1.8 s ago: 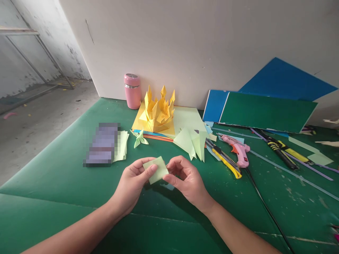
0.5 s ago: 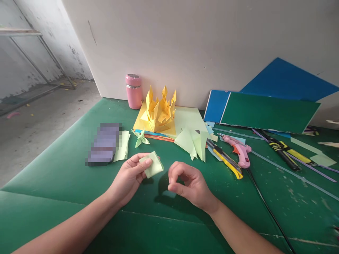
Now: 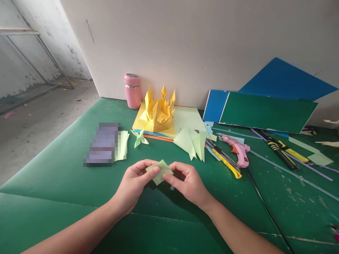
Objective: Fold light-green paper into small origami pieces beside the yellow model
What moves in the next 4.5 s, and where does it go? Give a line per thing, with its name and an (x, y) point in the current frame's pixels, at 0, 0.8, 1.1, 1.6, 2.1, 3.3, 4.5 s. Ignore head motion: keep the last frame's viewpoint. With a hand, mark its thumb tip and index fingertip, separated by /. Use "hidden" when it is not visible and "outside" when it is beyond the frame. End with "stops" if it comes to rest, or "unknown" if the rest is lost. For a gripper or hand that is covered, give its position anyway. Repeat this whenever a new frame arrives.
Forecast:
small folded light-green paper: (159, 172) (158, 176) (158, 179) (157, 180) (154, 180) (155, 178) (165, 163)
left hand: (162, 166)/(160, 167) (162, 168)/(163, 170) (163, 170)/(160, 173) (163, 168)/(159, 169) (159, 165)/(155, 172) (157, 163)/(152, 171) (169, 175)/(159, 177)
right hand: (161, 174)/(166, 180) (159, 174)/(165, 184) (158, 178)/(167, 188) (162, 172)/(163, 185) (162, 174)/(163, 188) (157, 178)/(167, 190) (165, 169)/(168, 180)

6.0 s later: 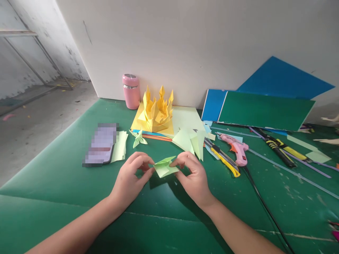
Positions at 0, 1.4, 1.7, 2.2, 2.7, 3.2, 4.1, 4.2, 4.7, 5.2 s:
left hand: (151, 167)/(151, 167) (156, 171)/(154, 178) (155, 168)/(153, 175) (154, 169)/(152, 171) (154, 169)/(151, 171) (152, 168)/(147, 173) (149, 172)/(150, 174) (148, 172)/(151, 176) (149, 172)/(155, 177) (158, 182)/(163, 183)
right hand: (175, 167)/(170, 169) (164, 171)/(169, 180) (165, 170)/(171, 179) (166, 171)/(173, 178) (165, 171)/(169, 176) (159, 180)/(156, 178) (162, 180)/(159, 182) (167, 177)/(167, 186) (172, 167)/(173, 170) (174, 176)/(165, 154)

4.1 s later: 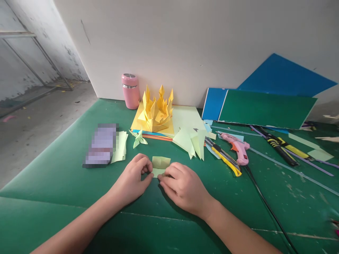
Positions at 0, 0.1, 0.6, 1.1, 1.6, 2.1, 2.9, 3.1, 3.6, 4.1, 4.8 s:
small folded light-green paper: (160, 167) (161, 167) (162, 168) (168, 170) (162, 170) stops
left hand: (149, 172)/(151, 175) (149, 172)/(152, 176) (149, 172)/(156, 177) (159, 182)/(164, 183) (151, 170)/(160, 174) (160, 181)/(159, 185) (158, 173)/(157, 178) (159, 172)/(158, 178) (155, 172)/(158, 176) stops
right hand: (163, 180)/(160, 182) (168, 177)/(168, 186) (173, 167)/(174, 170) (175, 176)/(166, 154) (170, 172)/(167, 176) (166, 179)/(164, 184) (167, 173)/(166, 173) (167, 173)/(167, 175) (167, 173)/(166, 174) (168, 174)/(168, 175) (167, 173)/(169, 176)

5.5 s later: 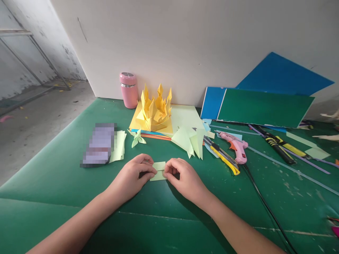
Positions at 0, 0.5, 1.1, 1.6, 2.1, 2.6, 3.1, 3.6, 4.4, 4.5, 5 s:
small folded light-green paper: (159, 171) (159, 171) (159, 171) (159, 171) (159, 171) (158, 171) (163, 165) (159, 171) (157, 173) (158, 173) (161, 176)
left hand: (151, 171)/(157, 176) (152, 175)/(158, 176) (152, 175)/(157, 176) (149, 174)/(156, 176) (147, 176)/(157, 169) (160, 175)/(154, 155) (153, 169)/(154, 160) (161, 178)/(147, 174) (151, 168)/(151, 160) (150, 168)/(151, 161) (156, 173)/(156, 166)
right hand: (166, 173)/(167, 176) (166, 173)/(166, 177) (162, 174)/(164, 174) (172, 174)/(172, 174) (163, 173)/(156, 162) (166, 168)/(162, 165) (171, 165)/(165, 154) (168, 170)/(167, 161) (166, 173)/(160, 172) (166, 172)/(161, 171) (166, 168)/(165, 171)

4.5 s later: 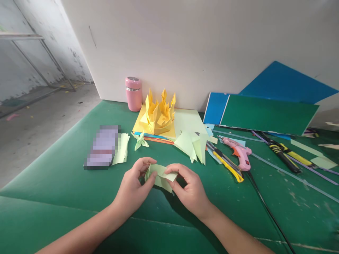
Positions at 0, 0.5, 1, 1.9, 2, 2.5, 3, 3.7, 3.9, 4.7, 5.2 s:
left hand: (154, 172)/(155, 164) (159, 176)/(160, 169) (160, 178)/(160, 170) (159, 177)/(159, 168) (160, 178)/(160, 169) (160, 176)/(159, 171) (162, 178)/(159, 171) (164, 180)/(160, 169) (165, 178)/(161, 169) (162, 174)/(161, 169) (162, 175)/(162, 170)

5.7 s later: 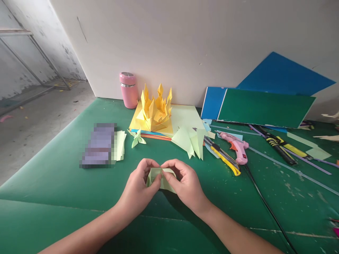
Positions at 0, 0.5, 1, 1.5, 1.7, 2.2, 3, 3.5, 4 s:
small folded light-green paper: (162, 179) (162, 179) (159, 177) (152, 166) stops
left hand: (159, 174)/(158, 170) (159, 173)/(158, 171) (158, 171)/(153, 166) (151, 163)/(145, 159) (151, 163)/(145, 159) (158, 163)/(148, 158) (157, 162)/(147, 157) (160, 167)/(147, 158) (160, 167)/(147, 158)
right hand: (164, 170)/(161, 170) (165, 168)/(161, 170) (164, 171)/(162, 162) (163, 170)/(162, 161) (164, 170)/(164, 171) (164, 173)/(158, 177) stops

